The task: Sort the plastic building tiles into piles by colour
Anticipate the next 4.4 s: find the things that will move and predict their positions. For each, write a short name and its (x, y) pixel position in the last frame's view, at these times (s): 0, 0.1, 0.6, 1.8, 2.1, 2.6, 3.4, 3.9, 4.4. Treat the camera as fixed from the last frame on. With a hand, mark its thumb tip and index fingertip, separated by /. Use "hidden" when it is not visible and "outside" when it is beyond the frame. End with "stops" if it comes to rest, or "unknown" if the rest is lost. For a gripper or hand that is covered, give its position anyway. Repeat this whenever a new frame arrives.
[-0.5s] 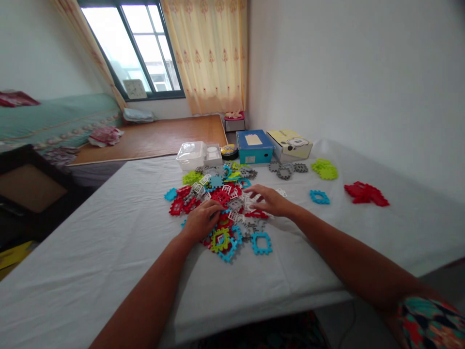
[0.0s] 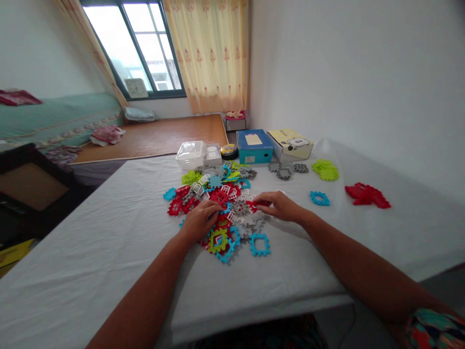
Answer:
small red plastic tile: (252, 206) (253, 205) (302, 189) hidden hidden hidden hidden hidden hidden
small white window tile: hidden hidden (269, 211) (269, 211) (269, 209) (271, 211) (274, 208) (280, 195) (285, 195)
grey square tile: (239, 208) (239, 208) (239, 208) (239, 208) (239, 208) (239, 208) (239, 208) (239, 208) (248, 204)
right hand: (257, 210)/(251, 205) (257, 209)/(252, 204) (308, 187)/(304, 186) (267, 203)/(263, 199) (270, 216)/(265, 209) (273, 196)/(273, 198) (273, 217)/(269, 210) (275, 194)/(275, 193) (254, 210)/(252, 212)

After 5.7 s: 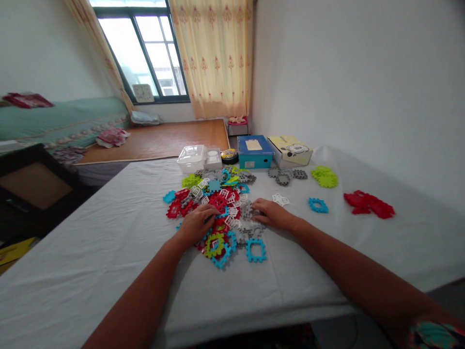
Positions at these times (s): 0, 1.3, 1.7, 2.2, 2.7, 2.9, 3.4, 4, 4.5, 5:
small white window tile: (248, 210) (248, 213) (250, 215) (260, 214) (263, 214) (263, 212) (272, 201) (278, 200) hidden hidden
grey square tile: (246, 211) (247, 214) (247, 213) (249, 213) (249, 213) (249, 213) (249, 213) (252, 218) (255, 222) (255, 222)
right hand: (253, 219)/(253, 217) (254, 221)/(248, 213) (256, 218)/(250, 217) (257, 221)/(256, 215) (261, 222)/(257, 215) (260, 215)/(258, 213) (266, 201)/(264, 198) (254, 216)/(246, 213) (257, 214)/(252, 210) (253, 218)/(248, 218)

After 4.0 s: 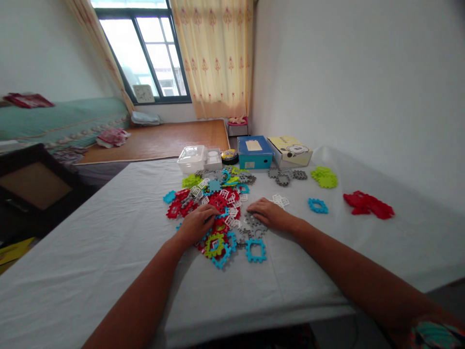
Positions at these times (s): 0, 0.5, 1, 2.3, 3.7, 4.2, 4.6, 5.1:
small white window tile: hidden hidden (254, 216) (262, 210) (285, 190) (282, 197) hidden hidden
right hand: (255, 216)/(247, 213) (258, 215)/(253, 210) (254, 218)/(248, 218) (261, 214)/(257, 213) (287, 189)/(285, 187) (282, 192)/(279, 193) (266, 212)/(261, 205) (262, 230)/(253, 214)

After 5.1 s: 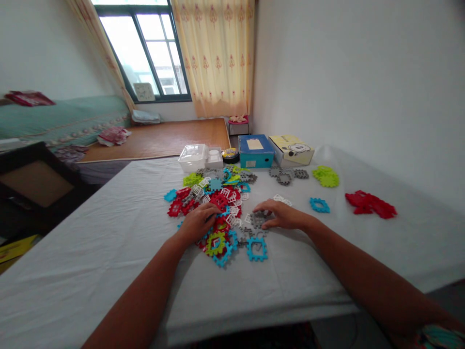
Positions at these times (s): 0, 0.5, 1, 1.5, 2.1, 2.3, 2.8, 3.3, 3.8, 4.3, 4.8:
grey square tile: (257, 219) (263, 210) (277, 184) (276, 177) (277, 178) (278, 178) (277, 176) (277, 176) (277, 176) (277, 176) hidden
blue square frame tile: (256, 248) (256, 248) (256, 248) (256, 248) (256, 248) (256, 248) (256, 248) (261, 231) (319, 202) stops
small white window tile: (248, 219) (248, 219) (248, 219) (248, 219) (248, 219) (248, 219) (248, 219) (248, 219) (248, 219) (248, 219) (269, 203)
left hand: (215, 216)/(222, 215) (215, 216)/(223, 215) (216, 216)/(222, 215) (215, 216)/(222, 215) (216, 216)/(223, 215) (216, 216)/(223, 215) (215, 216)/(223, 215) (215, 216)/(222, 214) (215, 216)/(222, 215) (213, 210)/(219, 209) (227, 227)/(235, 226)
right hand: (263, 229)/(254, 213) (265, 207)/(266, 206) (281, 183)/(282, 185) (280, 184)/(279, 179) (282, 188)/(279, 176) (286, 186)/(279, 177) (264, 215)/(260, 210) (260, 227)/(257, 223) (321, 198)/(323, 199) (259, 224)/(256, 218) (264, 206)/(263, 205)

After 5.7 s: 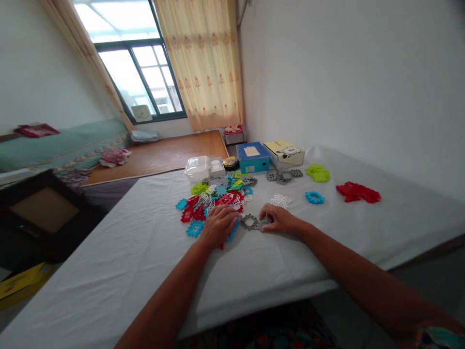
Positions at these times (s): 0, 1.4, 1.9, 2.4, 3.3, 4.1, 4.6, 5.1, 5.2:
red plastic tile: (234, 200) (223, 203) (237, 200) hidden hidden hidden hidden hidden hidden
left hand: (234, 220)/(240, 216) (199, 206)/(202, 200) (198, 205)/(200, 200) (203, 207)/(201, 199) stops
right hand: (262, 232)/(261, 221) (228, 207)/(226, 196) (243, 200)/(244, 198) unknown

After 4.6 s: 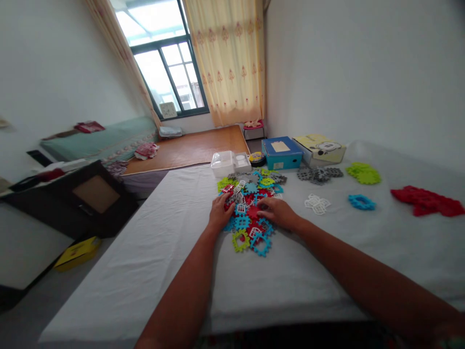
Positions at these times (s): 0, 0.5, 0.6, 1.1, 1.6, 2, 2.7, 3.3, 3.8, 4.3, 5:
red gear tile: (254, 211) (256, 214) (256, 214) (252, 211) (296, 198) (428, 193) hidden hidden hidden hidden hidden
red frame tile: hidden hidden hidden hidden (253, 218) (253, 218) (256, 225) (368, 180) hidden hidden hidden
right hand: (258, 213)/(256, 207) (257, 209)/(255, 208) (255, 216)/(252, 210) (253, 215)/(251, 210) (306, 193)/(304, 191) (458, 187)/(456, 191) (259, 223)/(256, 225) (377, 180)/(370, 180) (353, 186)/(344, 181) (259, 193)/(264, 191) (280, 202)/(274, 202)

